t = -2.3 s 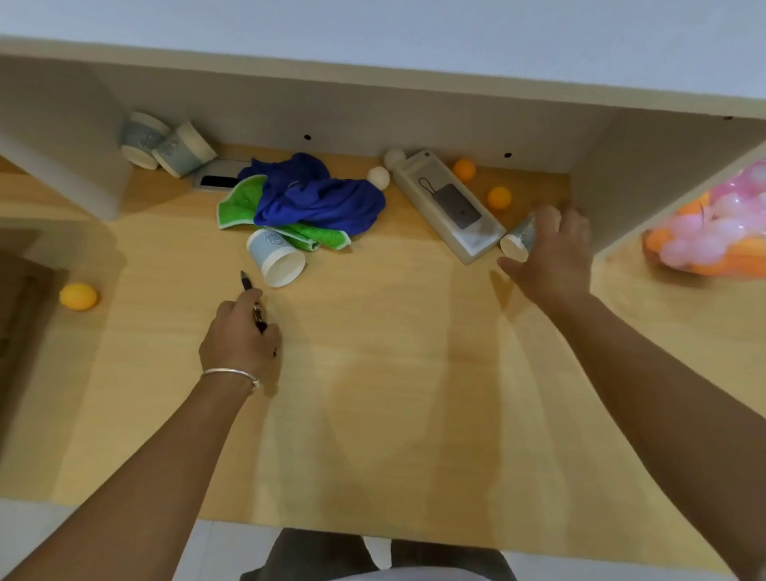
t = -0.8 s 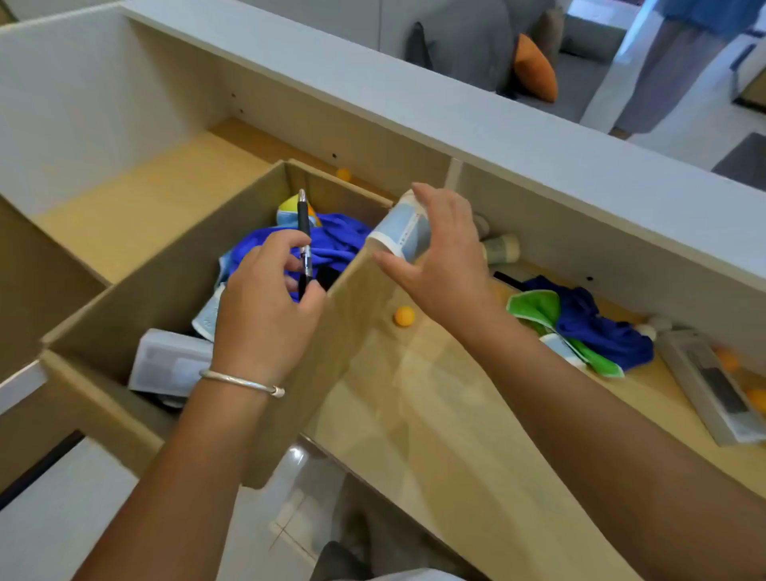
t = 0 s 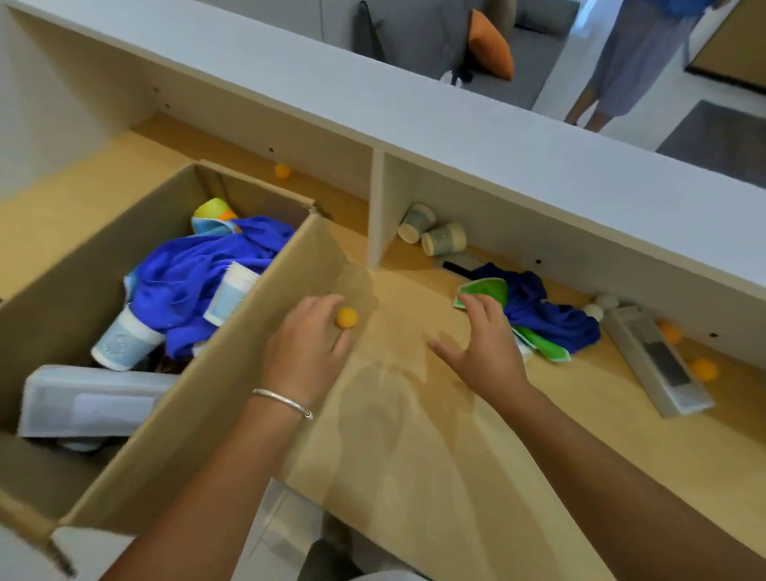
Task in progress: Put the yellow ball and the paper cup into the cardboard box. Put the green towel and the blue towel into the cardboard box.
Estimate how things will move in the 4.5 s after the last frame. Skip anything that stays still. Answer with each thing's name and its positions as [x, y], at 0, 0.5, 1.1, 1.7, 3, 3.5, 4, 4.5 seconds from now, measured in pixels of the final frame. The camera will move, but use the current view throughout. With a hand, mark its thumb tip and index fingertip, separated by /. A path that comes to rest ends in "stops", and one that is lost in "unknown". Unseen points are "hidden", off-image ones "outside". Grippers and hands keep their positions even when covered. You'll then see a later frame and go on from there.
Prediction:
blue and white paper cup: [522, 346] [500, 344] [479, 348] [337, 237] [230, 237] stops
yellow-orange ball: [346, 317] [350, 318] [358, 335] [213, 278] hidden hidden hidden hidden
green towel: [493, 297] [493, 297] [493, 297] [493, 297] [493, 297] [505, 316] [525, 334] [492, 306]
blue towel: [545, 309] [545, 309] [545, 309] [545, 309] [527, 301] [520, 301] [552, 309] [553, 303]
left hand: [346, 333]/[341, 301] [370, 329]/[358, 300] [368, 343]/[368, 317] [220, 287]/[193, 246] [482, 319]/[470, 281] [501, 324]/[497, 281] [507, 326]/[496, 304] [471, 310]/[470, 301]
right hand: [430, 338]/[462, 290] [486, 362]/[507, 326] [489, 360]/[485, 331] [355, 233]/[338, 215] [538, 330]/[559, 295] [557, 326]/[560, 317] [607, 323]/[612, 321] [591, 312]/[597, 313]

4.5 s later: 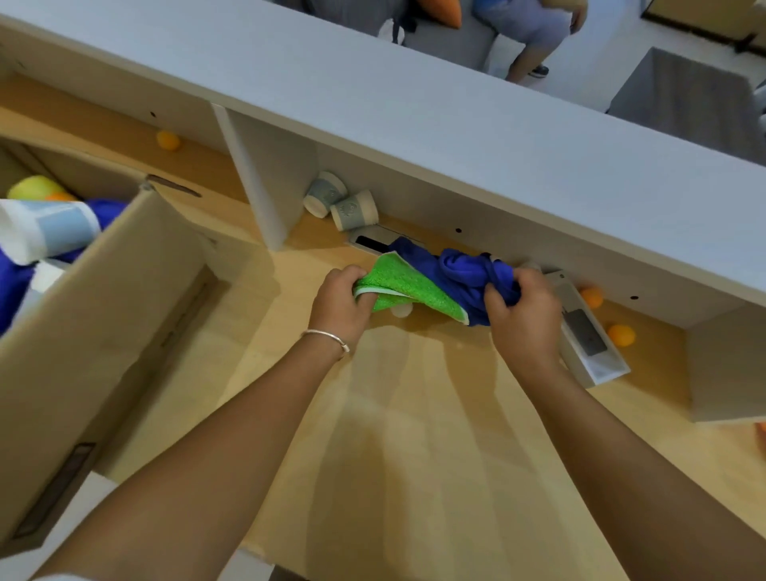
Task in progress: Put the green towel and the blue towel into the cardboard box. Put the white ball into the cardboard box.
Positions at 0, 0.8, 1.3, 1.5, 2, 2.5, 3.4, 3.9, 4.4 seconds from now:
green towel: [402, 285] [121, 187] outside outside outside stops
blue towel: [467, 278] [279, 232] [8, 111] outside [20, 254] stops
white ball: [401, 309] [401, 309] [401, 309] [401, 309] [401, 309] [328, 485] [388, 367] [312, 342] [147, 306]
white ball: [515, 290] [515, 290] [515, 290] [515, 290] [515, 290] [515, 290] [511, 302] [424, 303] [79, 224]
left hand: [371, 292]/[370, 282] outside outside outside [217, 447]/[212, 386] [317, 509]/[332, 456] [404, 364]/[405, 333] [290, 360]/[286, 326] outside
right hand: [491, 288]/[497, 288] [274, 191]/[268, 184] outside outside [256, 341]/[263, 310] [406, 422]/[412, 384] [504, 302]/[503, 289] [413, 310]/[413, 284] [33, 238]/[35, 191]

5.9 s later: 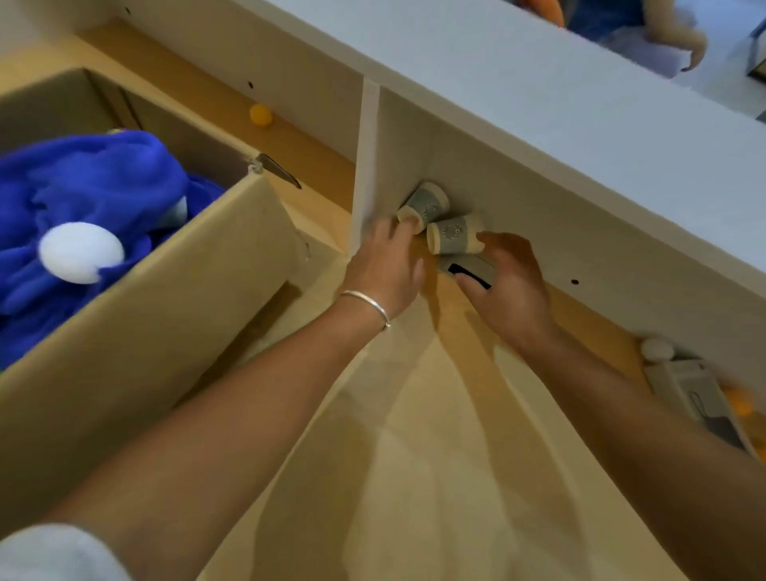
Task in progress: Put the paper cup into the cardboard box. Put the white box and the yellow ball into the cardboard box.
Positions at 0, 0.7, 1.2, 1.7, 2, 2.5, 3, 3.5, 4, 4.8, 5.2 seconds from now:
blue and white paper cup: [423, 206] [435, 200] [403, 256] outside outside stops
blue and white paper cup: [456, 235] [465, 251] [484, 312] outside outside hidden hidden hidden hidden hidden hidden
yellow-orange ball: outside outside outside outside outside outside outside outside [757, 458] [520, 365] [173, 146]
white product box: [703, 405] [703, 405] [703, 405] [703, 405] [703, 405] [703, 405] [703, 405] [715, 440] [631, 442] [386, 379] outside
left hand: [419, 258]/[413, 221] [438, 225]/[435, 198] [402, 298]/[384, 250] outside unknown
right hand: [460, 272]/[483, 233] [473, 267]/[476, 236] [470, 340]/[492, 292] outside outside [387, 447]/[467, 341] outside outside outside [508, 403]/[528, 352] [46, 184]/[68, 86]

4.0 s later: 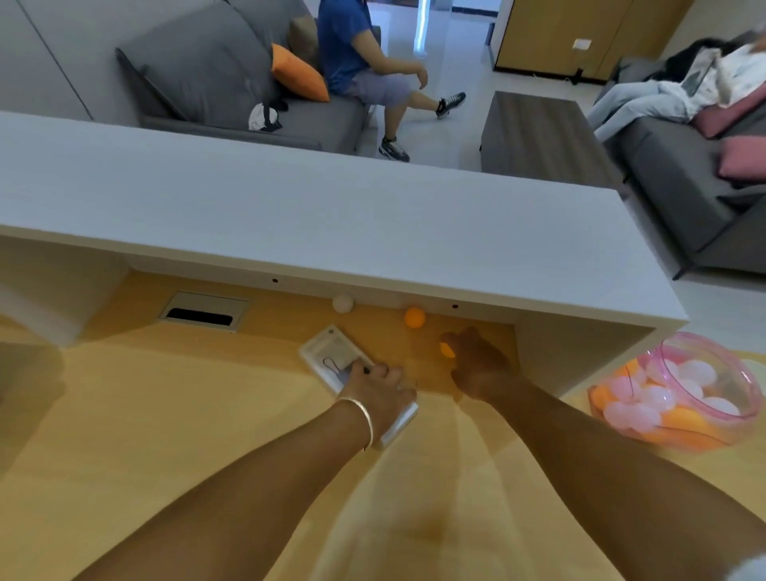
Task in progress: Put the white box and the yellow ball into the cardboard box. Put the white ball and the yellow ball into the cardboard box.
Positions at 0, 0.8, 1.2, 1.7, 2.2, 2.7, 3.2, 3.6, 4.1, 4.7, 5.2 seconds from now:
yellow-orange ball: [449, 349] [114, 377] outside outside stops
yellow-orange ball: [414, 317] [414, 317] [414, 317] [414, 317] [414, 317] [414, 317] [410, 319] [362, 349] outside hidden hidden
white ball: [342, 303] [342, 303] [342, 303] [342, 303] [342, 303] [342, 303] [357, 334] [303, 370] outside hidden hidden
white product box: [357, 383] outside outside outside stops
left hand: [373, 421]/[408, 382] outside outside outside outside [304, 391]/[297, 337] [357, 344]/[362, 316] [296, 372]/[304, 345] outside outside outside
right hand: [461, 366]/[441, 336] [65, 408]/[88, 361] outside outside [108, 363]/[129, 309] [379, 374]/[393, 336] [406, 336]/[407, 304] [364, 357]/[361, 335] [13, 390]/[18, 339] outside outside

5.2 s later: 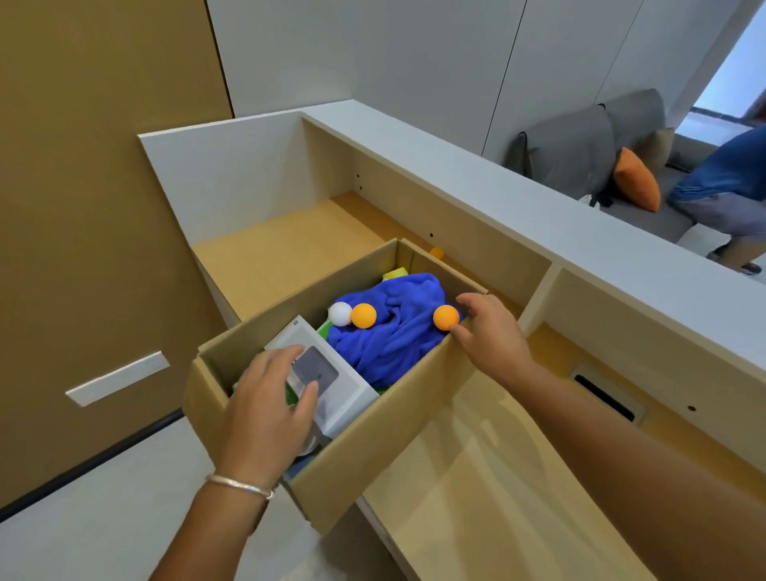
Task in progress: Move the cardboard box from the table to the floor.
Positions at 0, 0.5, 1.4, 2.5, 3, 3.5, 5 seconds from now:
cardboard box: [347, 377] [355, 371] [376, 388] outside hidden hidden outside
left hand: [315, 383]/[305, 346] [296, 432]/[252, 388] [268, 415]/[271, 358] outside unknown
right hand: [447, 320]/[454, 299] [466, 311]/[479, 278] [524, 350]/[522, 333] unknown

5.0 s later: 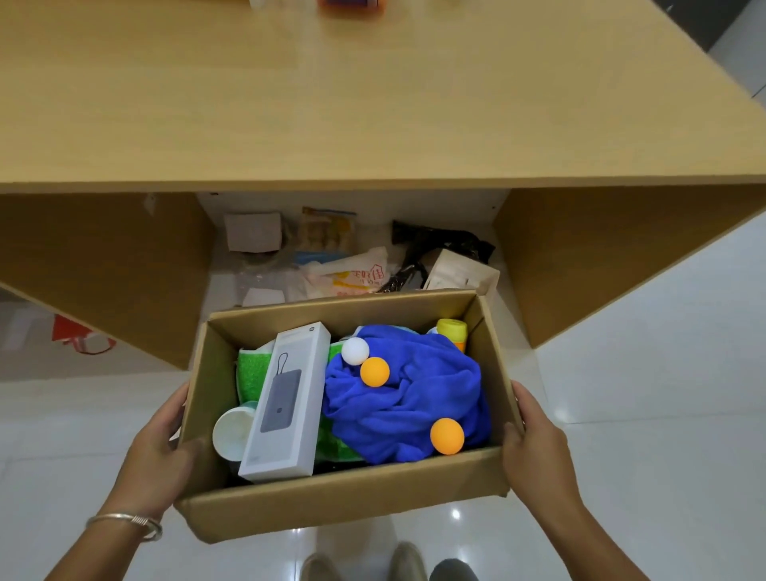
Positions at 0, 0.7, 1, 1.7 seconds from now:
cardboard box: [349, 413] [342, 383] [343, 392] [347, 379]
left hand: [198, 446]/[207, 378] [266, 383]/[267, 359] [271, 388]/[272, 369] [279, 383]/[274, 363]
right hand: [512, 421]/[505, 380] [437, 382]/[437, 361] [429, 387]/[430, 369] [420, 381]/[418, 365]

